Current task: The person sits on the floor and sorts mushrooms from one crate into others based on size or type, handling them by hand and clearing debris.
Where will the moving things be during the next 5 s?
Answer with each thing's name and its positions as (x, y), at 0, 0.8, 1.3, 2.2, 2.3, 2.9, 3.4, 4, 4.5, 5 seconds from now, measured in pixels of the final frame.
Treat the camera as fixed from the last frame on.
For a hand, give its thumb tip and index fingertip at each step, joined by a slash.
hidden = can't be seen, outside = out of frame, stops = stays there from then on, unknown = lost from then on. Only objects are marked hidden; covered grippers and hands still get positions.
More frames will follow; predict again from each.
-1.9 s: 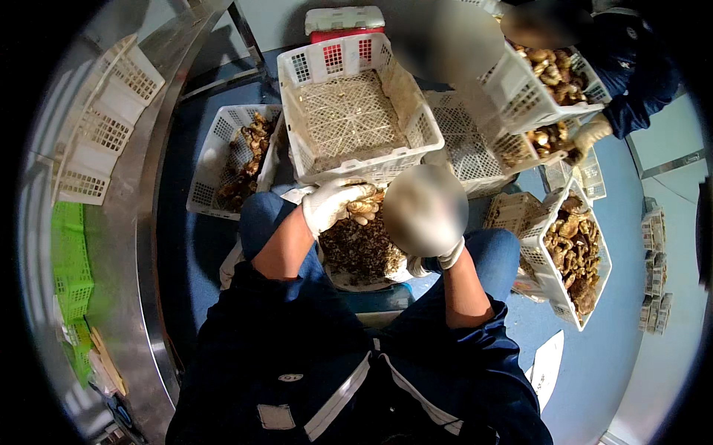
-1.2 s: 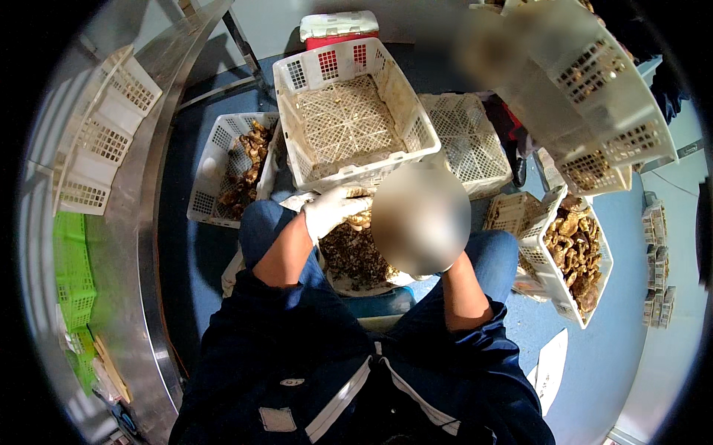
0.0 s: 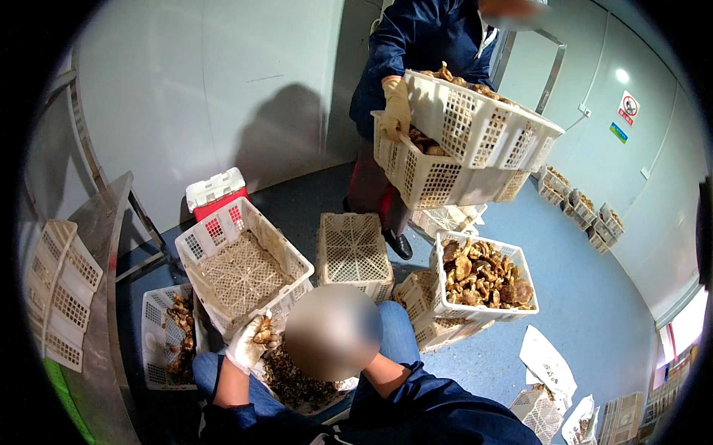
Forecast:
small brown mushroom: (264, 332) (273, 346) (270, 363) (275, 363) (275, 361) (277, 362) (282, 362) (265, 328) hidden hidden
small trimming knife: hidden hidden hidden hidden hidden hidden hidden (348, 240) (294, 298) (295, 302)
left hand: (256, 317)/(267, 314) (268, 325)/(274, 317) (266, 316)/(273, 329) (277, 312)/(281, 328) (276, 311)/(280, 327) (278, 312)/(281, 327) (283, 311)/(287, 324) (251, 319)/(256, 315) unknown
right hand: (306, 324)/(315, 312) (363, 271)/(365, 275) (342, 267)/(347, 265) (386, 287)/(387, 289) (381, 281)/(385, 282) (329, 270)/(332, 268) (344, 283)/(344, 274) (345, 240)/(339, 230) (292, 299)/(291, 292) (291, 308)/(293, 301)

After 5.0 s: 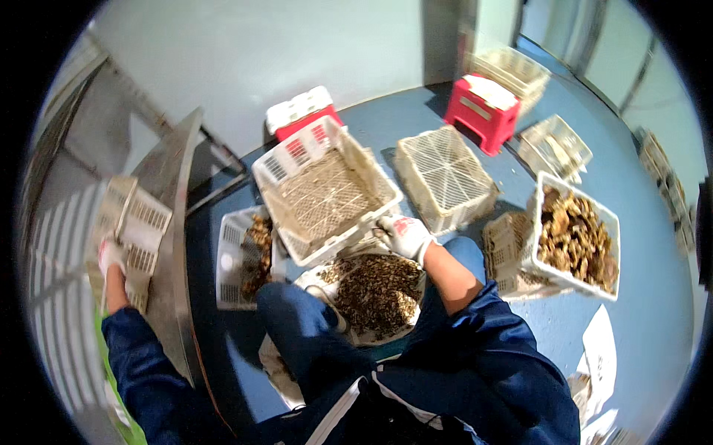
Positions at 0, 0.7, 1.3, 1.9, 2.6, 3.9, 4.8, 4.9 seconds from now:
white crate with stained mesh bottom: (325, 191) (325, 191) (325, 191) (325, 191) (325, 191) (329, 190) (446, 149) (455, 161)
cream crate with red round sticker: (131, 239) (143, 217) (213, 164) (258, 177) (231, 175) (155, 217) stops
small brown mushroom: hidden hidden (186, 150) (298, 195) (320, 208) (330, 219) (438, 171) (446, 183)
small trimming knife: (382, 229) (400, 227) (379, 212) (316, 233) (299, 230) (379, 188) (420, 166) (421, 163)
left hand: (123, 246)/(114, 230) (140, 228)/(130, 212) (210, 215)/(210, 213) (242, 200)/(245, 198) (272, 203)/(273, 201) (291, 243)/(275, 228) (420, 200)/(417, 197) (429, 201)/(426, 198)
right hand: (377, 235)/(380, 227) (398, 230)/(399, 224) (380, 208)/(376, 211) (317, 236)/(315, 222) (302, 234)/(290, 229) (383, 188)/(384, 183) (421, 171)/(423, 160) (422, 168)/(424, 156)

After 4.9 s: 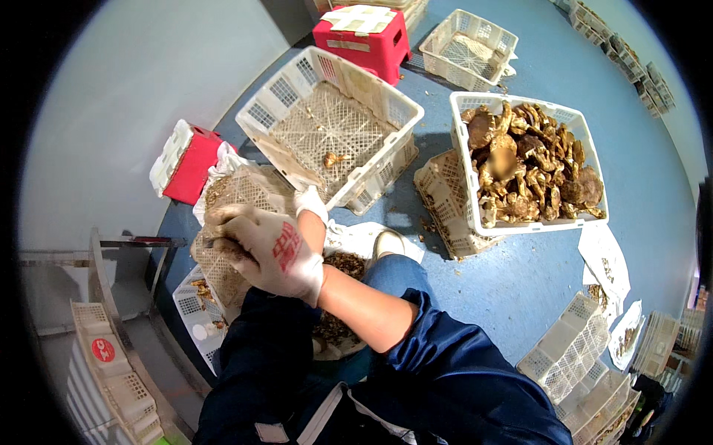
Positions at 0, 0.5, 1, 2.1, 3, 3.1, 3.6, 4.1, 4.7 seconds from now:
white crate full of mushrooms: (529, 164) (529, 164) (530, 168) (516, 207) (217, 230) (228, 240) (235, 241) (234, 245) (235, 224)
small trimming knife: (219, 243) (228, 228) hidden hidden hidden hidden hidden hidden hidden
left hand: (322, 192)/(319, 188) (325, 194)/(330, 198) (484, 191)/(456, 171) (451, 189)/(440, 189) (172, 295)/(179, 292) (179, 295)/(186, 298) (169, 268)/(170, 273) (202, 297)/(206, 290) (186, 261)/(188, 255)
right hand: (224, 249)/(220, 227) (230, 232)/(223, 219) (603, 187)/(599, 189) (597, 234)/(584, 227) (277, 135)/(271, 141) (274, 159)/(268, 165) (276, 227)/(280, 229) (265, 162)/(267, 149) (286, 207)/(295, 202)

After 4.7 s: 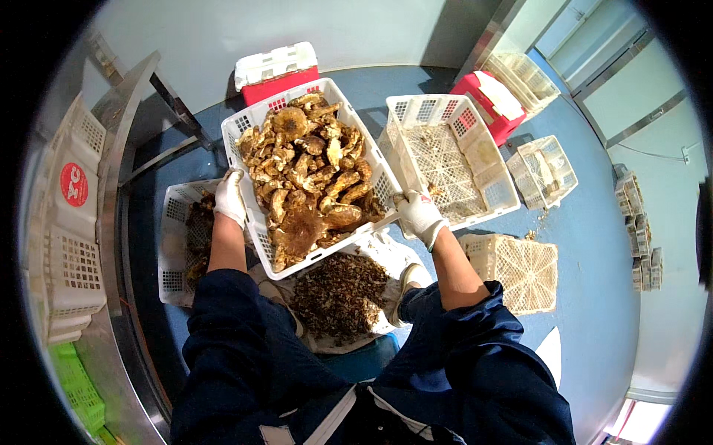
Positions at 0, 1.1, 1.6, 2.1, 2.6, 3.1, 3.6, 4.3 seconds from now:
large brown-capped mushroom: hidden (275, 209) (282, 210) (277, 191) (331, 335) (330, 332) (329, 328) (332, 313)
small trimming knife: hidden hidden (391, 215) (369, 222) (358, 317) (346, 304) stops
left hand: (237, 171)/(241, 167) (285, 252)/(261, 230) (288, 213)/(280, 196) (268, 191)/(265, 184) (335, 323)/(332, 308) (334, 320)/(329, 304) stops
right hand: (397, 201)/(399, 201) (389, 196)/(393, 192) (390, 204)/(393, 208) (364, 226)/(369, 218) (363, 325)/(366, 315) (350, 310)/(354, 300) (352, 314)/(360, 308) (348, 314)/(357, 310)

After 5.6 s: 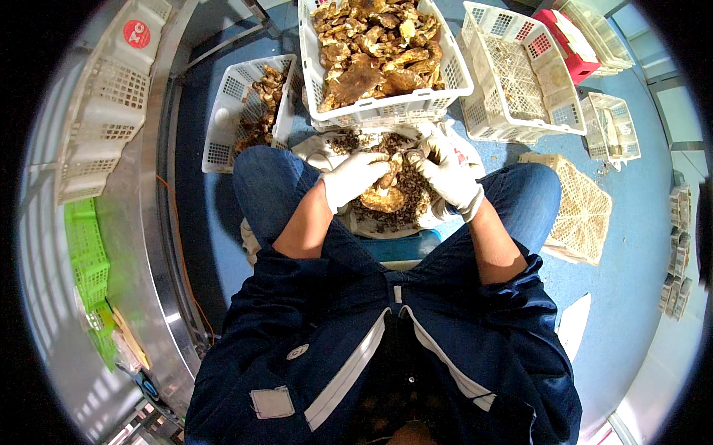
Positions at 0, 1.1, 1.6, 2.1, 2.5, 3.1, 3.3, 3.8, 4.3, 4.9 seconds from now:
large brown-capped mushroom: (384, 191) (380, 185) (379, 182) (377, 183) (377, 182) (379, 186) (378, 184) (372, 184) (433, 81) (519, 71)
small trimming knife: (410, 154) (408, 148) (410, 148) (409, 147) (417, 144) (415, 145) (413, 145) (419, 141) hidden hidden
left hand: (387, 169)/(391, 166) (392, 165)/(397, 154) (392, 164)/(393, 159) (384, 169)/(395, 160) (375, 180)/(385, 163) (377, 163)/(396, 155) (380, 171)/(393, 156) (367, 154)/(397, 155) (447, 58)/(453, 58) (470, 58)/(479, 59)
right hand: (411, 158)/(422, 160) (410, 159)/(415, 156) (413, 160)/(418, 161) (412, 156)/(419, 156) (416, 153)/(419, 155) (419, 153)/(421, 156) (418, 153)/(422, 154) (420, 149)/(419, 149) (429, 159)/(425, 151) (422, 156)/(410, 146)

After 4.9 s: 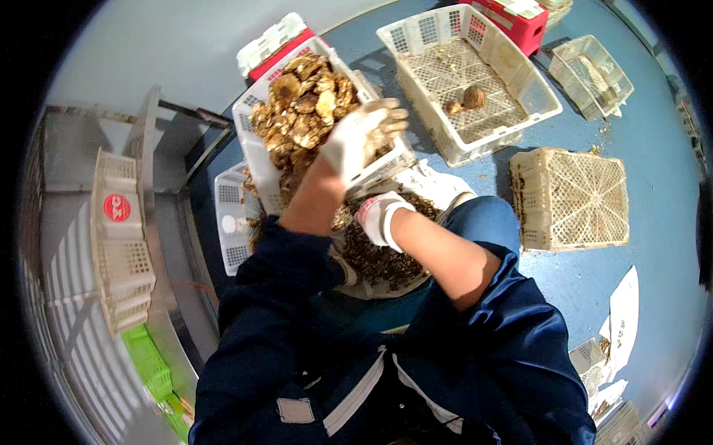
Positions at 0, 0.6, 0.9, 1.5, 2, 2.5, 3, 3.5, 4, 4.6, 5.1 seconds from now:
slender brown mushroom: hidden (303, 128) (308, 108) (305, 144) (318, 244) (334, 238) (332, 239) (332, 234) (329, 234) (331, 237) (334, 251)
small trimming knife: hidden hidden hidden (362, 217) hidden hidden hidden (343, 229) (345, 224) stops
left hand: (381, 113)/(394, 104) (296, 176)/(284, 160) (332, 114)/(323, 108) (307, 149)/(305, 139) (324, 254)/(318, 235) (333, 250)/(330, 230) (329, 247)/(332, 235) (336, 240)/(335, 227) (333, 238)/(334, 226) (334, 237)/(340, 227) (324, 238)/(343, 231)
right hand: (382, 233)/(371, 223) (392, 232)/(386, 222) (390, 239)/(378, 229) (366, 223)/(356, 214) (339, 244)/(351, 234) (346, 236)/(354, 233) (356, 231)/(365, 230) (344, 239)/(357, 230) (349, 229)/(361, 226) (350, 231)/(361, 232) (351, 235)/(357, 226)

